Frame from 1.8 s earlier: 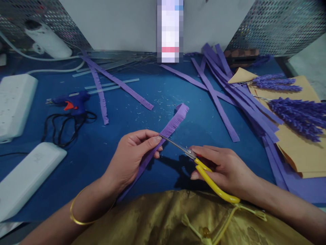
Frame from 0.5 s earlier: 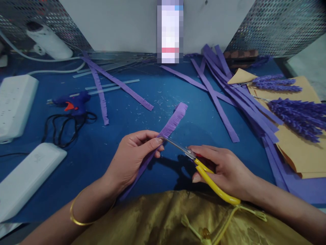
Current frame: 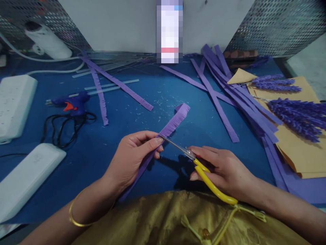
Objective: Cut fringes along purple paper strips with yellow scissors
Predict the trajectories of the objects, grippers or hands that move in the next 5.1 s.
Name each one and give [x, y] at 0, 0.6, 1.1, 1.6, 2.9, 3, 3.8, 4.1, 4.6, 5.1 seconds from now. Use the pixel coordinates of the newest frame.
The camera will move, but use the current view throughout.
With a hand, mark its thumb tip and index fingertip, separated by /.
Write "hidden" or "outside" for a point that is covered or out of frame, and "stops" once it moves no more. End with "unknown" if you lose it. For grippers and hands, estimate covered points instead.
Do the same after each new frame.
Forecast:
right hand: [190, 176]/[186, 155] [188, 178]/[185, 156] [189, 178]/[188, 161] [191, 178]/[191, 174] [189, 179]/[186, 157] [188, 178]/[185, 156] [189, 177]/[188, 161] [188, 176]/[188, 164] [188, 177]/[185, 152] [189, 177]/[186, 158]

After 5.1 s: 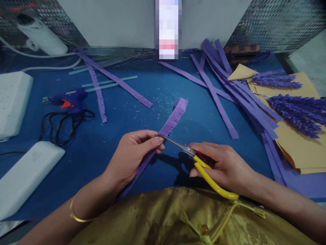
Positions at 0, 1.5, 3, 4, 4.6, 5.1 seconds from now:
right hand: [188, 174]/[185, 155] [186, 173]/[185, 150] [188, 173]/[189, 162] [187, 172]/[185, 150] [187, 174]/[185, 154] [188, 171]/[186, 155]

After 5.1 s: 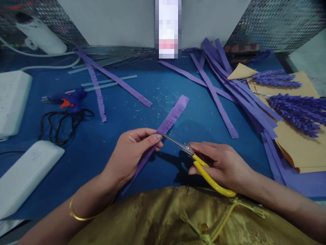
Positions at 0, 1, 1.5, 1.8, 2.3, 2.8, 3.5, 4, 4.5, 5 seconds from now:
right hand: [188, 170]/[186, 154] [186, 169]/[187, 161] [186, 170]/[185, 159] [184, 169]/[185, 155] [184, 169]/[183, 151] [185, 168]/[184, 153] [185, 168]/[184, 151] [185, 168]/[185, 150] [185, 169]/[185, 157] [184, 171]/[184, 150]

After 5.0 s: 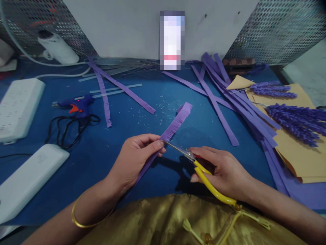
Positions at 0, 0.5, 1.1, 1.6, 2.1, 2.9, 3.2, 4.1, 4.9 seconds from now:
left hand: [166, 141]/[165, 142] [166, 142]/[166, 143] [168, 143]/[167, 145] [168, 143]/[166, 147] [167, 140]/[166, 145] [167, 142]/[166, 144] [168, 142]/[168, 145] [166, 142]/[167, 146] [168, 144]/[165, 150]
right hand: [187, 177]/[186, 156] [188, 178]/[186, 160] [187, 176]/[186, 160] [188, 177]/[186, 161] [186, 175]/[188, 165] [188, 178]/[186, 157] [187, 177]/[186, 161] [188, 177]/[186, 159] [189, 180]/[191, 173]

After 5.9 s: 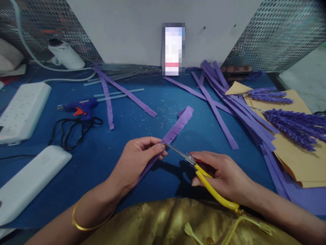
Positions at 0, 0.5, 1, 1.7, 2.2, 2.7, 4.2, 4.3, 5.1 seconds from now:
yellow-handled scissors: [198, 168] [198, 168] [198, 169] [195, 160] [206, 138] [201, 137] [208, 142] [208, 143] [208, 146]
purple paper strip with fringed edge: [165, 142] [165, 141] [166, 144] [167, 138] [160, 117] [163, 118] [169, 109] [169, 110] [168, 106]
left hand: [168, 144]/[168, 147] [169, 144]/[167, 147] [170, 147]/[169, 150] [172, 141]/[169, 141] [179, 109]/[170, 109] [178, 109]/[172, 117] [178, 115]/[175, 121] [178, 114]/[174, 123] [173, 114]/[170, 122]
right hand: [188, 179]/[188, 165] [187, 179]/[187, 165] [189, 181]/[188, 167] [186, 170]/[190, 163] [192, 152]/[192, 130] [191, 155]/[187, 133] [190, 167]/[190, 137] [189, 167]/[192, 141] [190, 164]/[190, 136]

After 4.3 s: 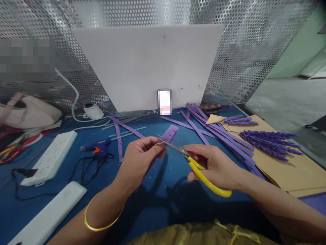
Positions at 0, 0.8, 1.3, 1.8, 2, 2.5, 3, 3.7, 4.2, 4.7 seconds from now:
purple paper strip with fringed edge: [163, 142] [162, 140] [162, 139] [163, 139] [162, 139] [162, 140] [157, 149] [160, 141] stops
left hand: [168, 143]/[167, 149] [165, 144]/[164, 149] [165, 143]/[164, 145] [165, 142]/[166, 147] [166, 143]/[164, 145] [165, 143]/[165, 143] [166, 141]/[164, 145] [165, 142]/[165, 145] [166, 143]/[165, 143] [165, 140]/[164, 142]
right hand: [181, 179]/[182, 161] [181, 177]/[181, 158] [181, 173]/[181, 157] [181, 172]/[181, 154] [181, 172]/[181, 155] [183, 172]/[181, 157] [183, 173]/[186, 170] [183, 174]/[182, 156] [183, 173]/[182, 159] [182, 170]/[182, 157]

